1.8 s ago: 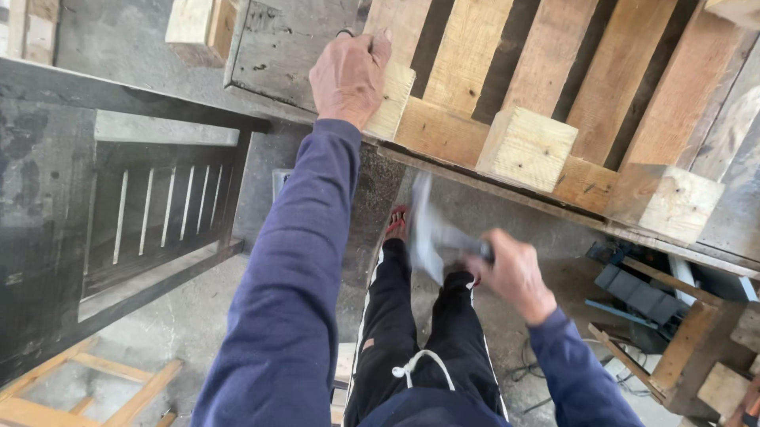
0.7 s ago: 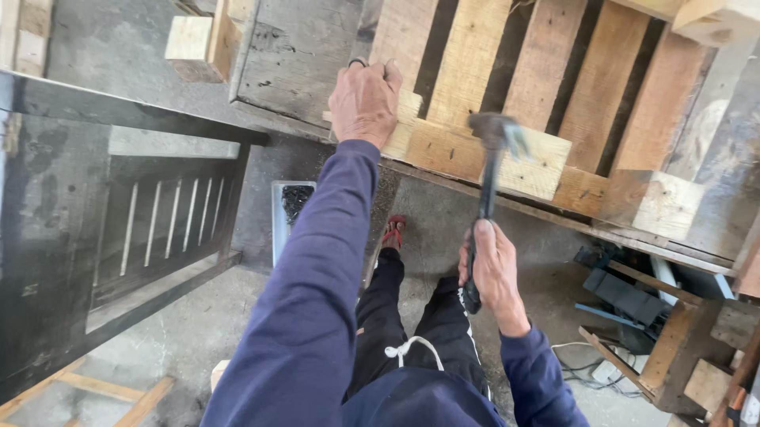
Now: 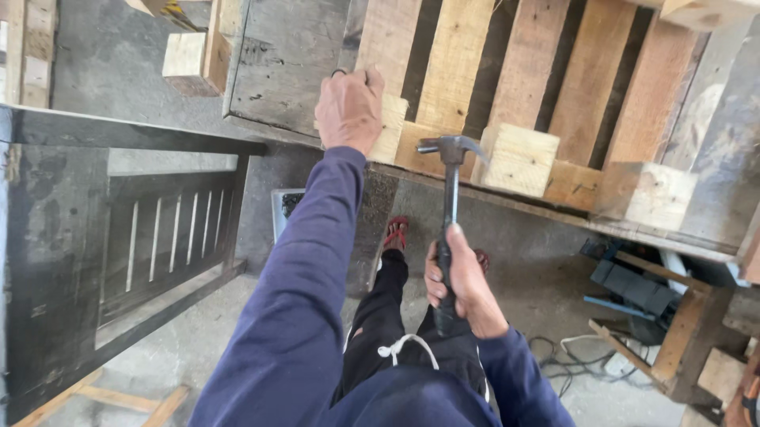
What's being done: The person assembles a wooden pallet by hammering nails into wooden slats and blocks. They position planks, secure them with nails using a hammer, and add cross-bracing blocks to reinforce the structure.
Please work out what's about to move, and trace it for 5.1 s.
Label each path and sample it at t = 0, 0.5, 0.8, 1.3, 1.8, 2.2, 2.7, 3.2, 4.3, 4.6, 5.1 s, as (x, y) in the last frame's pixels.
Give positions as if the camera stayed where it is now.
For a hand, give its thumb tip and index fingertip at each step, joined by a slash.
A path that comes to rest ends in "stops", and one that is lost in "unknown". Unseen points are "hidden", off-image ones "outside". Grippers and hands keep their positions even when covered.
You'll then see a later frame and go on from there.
claw hammer with black grip: (450, 225) (464, 202) (530, 213) (444, 211) (638, 101) outside (618, 32) outside (653, 66) outside outside
left hand: (375, 64)/(367, 83) (372, 66)/(365, 86) (372, 62)/(366, 82) (362, 63)/(357, 82) (477, 19)/(458, 2) (508, 9)/outside (509, 15)/outside (510, 15)/outside (513, 25)/(469, 10) (461, 22)/(430, 1) (419, 30)/(380, 14)
right hand: (466, 223)/(440, 248) (462, 217)/(450, 236) (464, 231)/(463, 225) (437, 237)/(443, 248) (650, 107)/(621, 127) outside/(691, 5) (641, 16)/(634, 42) outside (673, 47)/(666, 78) outside/(642, 10) outside

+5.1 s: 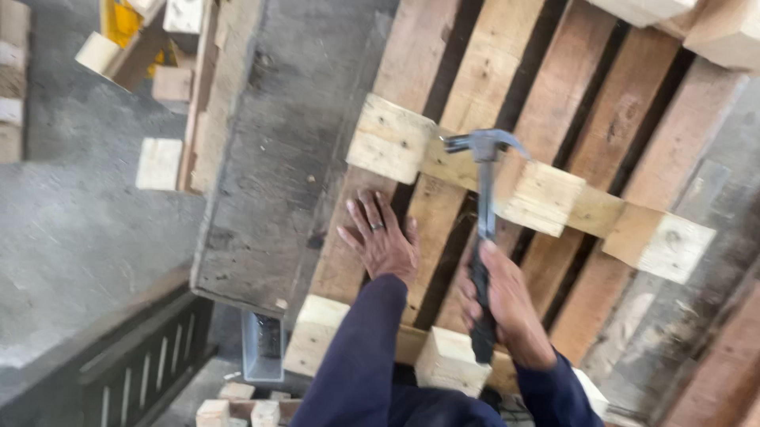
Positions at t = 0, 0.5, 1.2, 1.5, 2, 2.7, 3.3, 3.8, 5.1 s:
claw hammer with black grip: (484, 237) (467, 219) (485, 253) (575, 295) (461, 257) (670, 341) (681, 334) stops
long orange-brown wooden plank: outside outside outside outside outside outside (737, 354) (749, 325) outside
left hand: (411, 216)/(373, 191) (411, 218)/(371, 191) (405, 209)/(366, 179) (405, 207)/(365, 176) (406, 208)/(366, 177) (595, 321)/(593, 301) (634, 374)/(622, 357) outside/(727, 319) outside/(741, 318)
right hand: (494, 241)/(475, 254) (450, 239)/(451, 241) (493, 266)/(467, 285) (509, 285)/(493, 280) (461, 272)/(467, 276) (686, 373)/(691, 370) (715, 375)/(714, 357) (747, 351)/outside outside

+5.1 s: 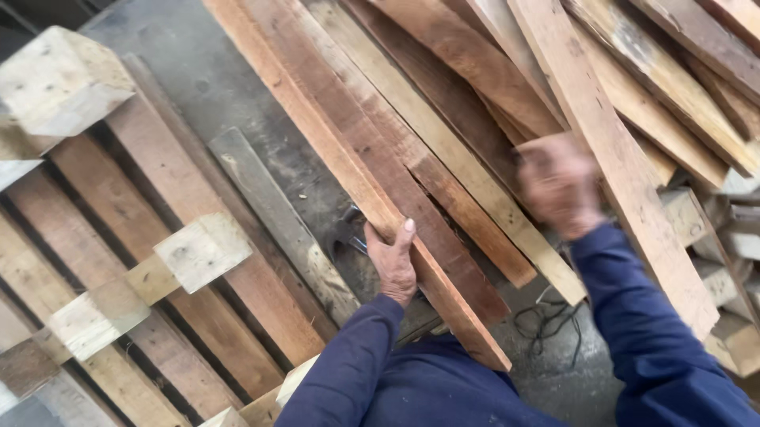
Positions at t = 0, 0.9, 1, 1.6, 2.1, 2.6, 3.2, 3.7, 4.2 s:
long orange-brown wooden plank: (362, 190) (372, 206) (373, 205) (371, 215) (335, 203) (322, 176) (359, 139) (366, 149) (374, 165)
narrow pale yellow wooden plank: (451, 148) (438, 157) (440, 160) (411, 200) (363, 226) (372, 199) (405, 157) (409, 178) (407, 192)
reddish-tan wooden plank: (475, 57) (475, 57) (475, 57) (475, 57) (475, 57) (475, 57) (475, 57) (477, 93) (444, 68)
left hand: (408, 224)/(386, 210) (401, 231)/(386, 215) (401, 231)/(386, 215) (399, 241)/(385, 215) (383, 246)/(348, 215) (395, 222)/(353, 187) (435, 194)/(389, 159) (436, 203)/(382, 176) (430, 207)/(380, 177)
right hand: (527, 167)/(523, 157) (457, 202)/(484, 184) (459, 202)/(484, 187) (428, 241)/(430, 209) (493, 219)/(495, 207) (550, 159)/(589, 137) (471, 191)/(478, 186) (513, 157)/(533, 130) (527, 201)/(537, 193)

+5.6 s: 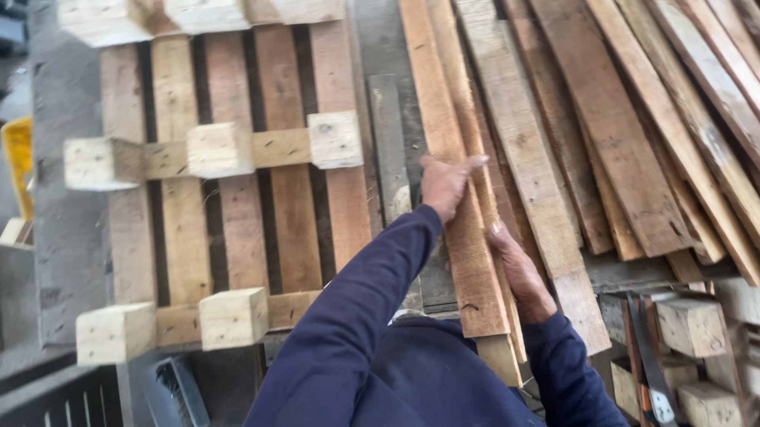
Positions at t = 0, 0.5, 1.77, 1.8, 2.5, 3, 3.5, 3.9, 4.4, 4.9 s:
long orange-brown wooden plank: (449, 166) (442, 152) (415, 144) (414, 144) (375, 136) (166, 290) (128, 245) (77, 245) (190, 298) (160, 298)
narrow pale yellow wooden plank: (477, 202) (480, 182) (460, 149) (459, 148) (448, 122) (281, 223) (263, 194) stops
reddish-tan wooden plank: (477, 154) (477, 144) (463, 123) (462, 122) (449, 108) (257, 190) (178, 48) (178, 48) hidden hidden
left hand: (483, 161)/(440, 158) (473, 173)/(453, 174) (426, 87)/(432, 91) (424, 87)/(431, 91) (390, 130)/(375, 103) (228, 282)/(204, 286) (204, 257)/(185, 262) (155, 277)/(163, 259) (217, 321)/(178, 290) (206, 316)/(189, 276)
right hand: (496, 227)/(471, 223) (498, 220)/(472, 222) (453, 201)/(425, 162) (452, 202)/(425, 162) (405, 285)/(414, 190) (324, 295)/(290, 244) (258, 172)/(242, 155) (233, 279)/(213, 241) (283, 302)/(267, 273) (356, 275)/(365, 260)

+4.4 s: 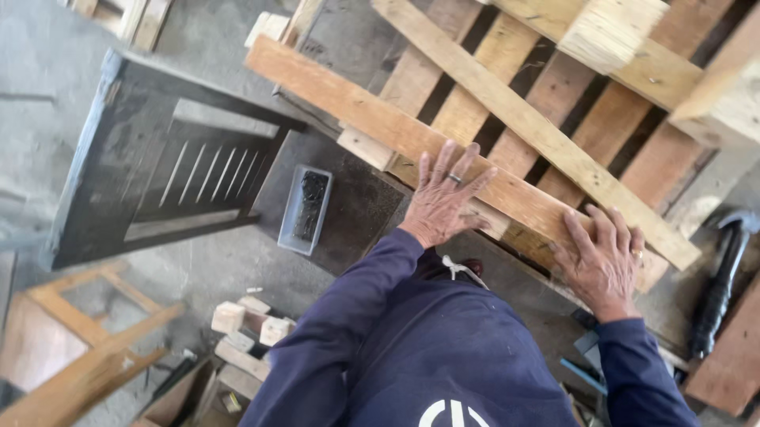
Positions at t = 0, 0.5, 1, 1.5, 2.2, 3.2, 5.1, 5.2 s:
long orange-brown wooden plank: (457, 168) (406, 139) (415, 155) (409, 155) (422, 162) (416, 173) (433, 110) (433, 110)
left hand: (486, 218)/(487, 160) (460, 199)/(482, 149) (465, 214)/(493, 165) (577, 289)/(623, 262) (568, 300)/(635, 248) (566, 303)/(640, 258) (347, 233)/(334, 216) (319, 243)/(310, 234)
right hand: (548, 248)/(564, 212) (629, 279)/(641, 271) (615, 302)/(618, 295) (620, 298)/(619, 287) (582, 312)/(651, 274) (626, 316)/(646, 288) (418, 248)/(421, 247) (349, 241)/(349, 238)

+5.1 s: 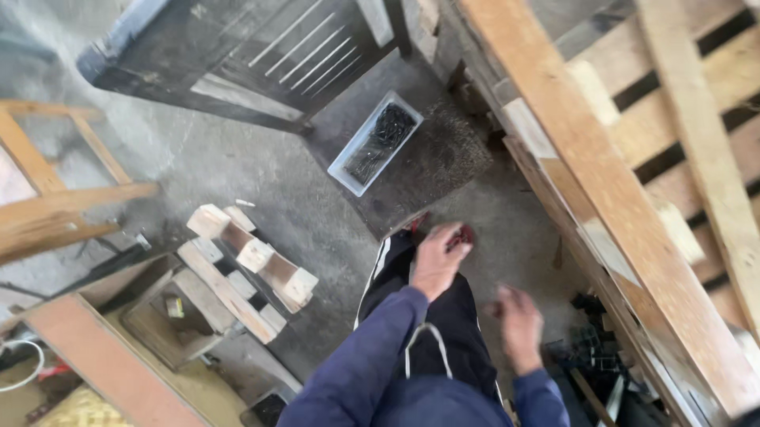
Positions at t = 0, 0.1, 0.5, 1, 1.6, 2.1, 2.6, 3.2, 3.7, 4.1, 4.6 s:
handful of dark nails: hidden hidden (338, 159) (341, 168) (341, 162) (332, 171) (341, 173) (339, 174) (341, 181) (339, 183) (336, 188)
left hand: (470, 249)/(461, 222) (415, 234)/(406, 218) (334, 179)/(327, 173) (335, 162)/(329, 159) (324, 151)/(337, 152) (317, 159)/(332, 162) (330, 163)/(340, 163) (328, 162)/(337, 163) (321, 170)/(334, 172) (321, 175)/(335, 176) (320, 180)/(333, 184)
right hand: (508, 298)/(504, 297) (444, 250)/(441, 245) (359, 163)/(353, 157) (352, 165)/(350, 155) (347, 167)/(350, 163) (349, 150)/(356, 142) (355, 157)/(359, 156) (367, 159)/(366, 157) (365, 157)/(368, 155) (351, 158)/(352, 157) (355, 174)/(365, 171)

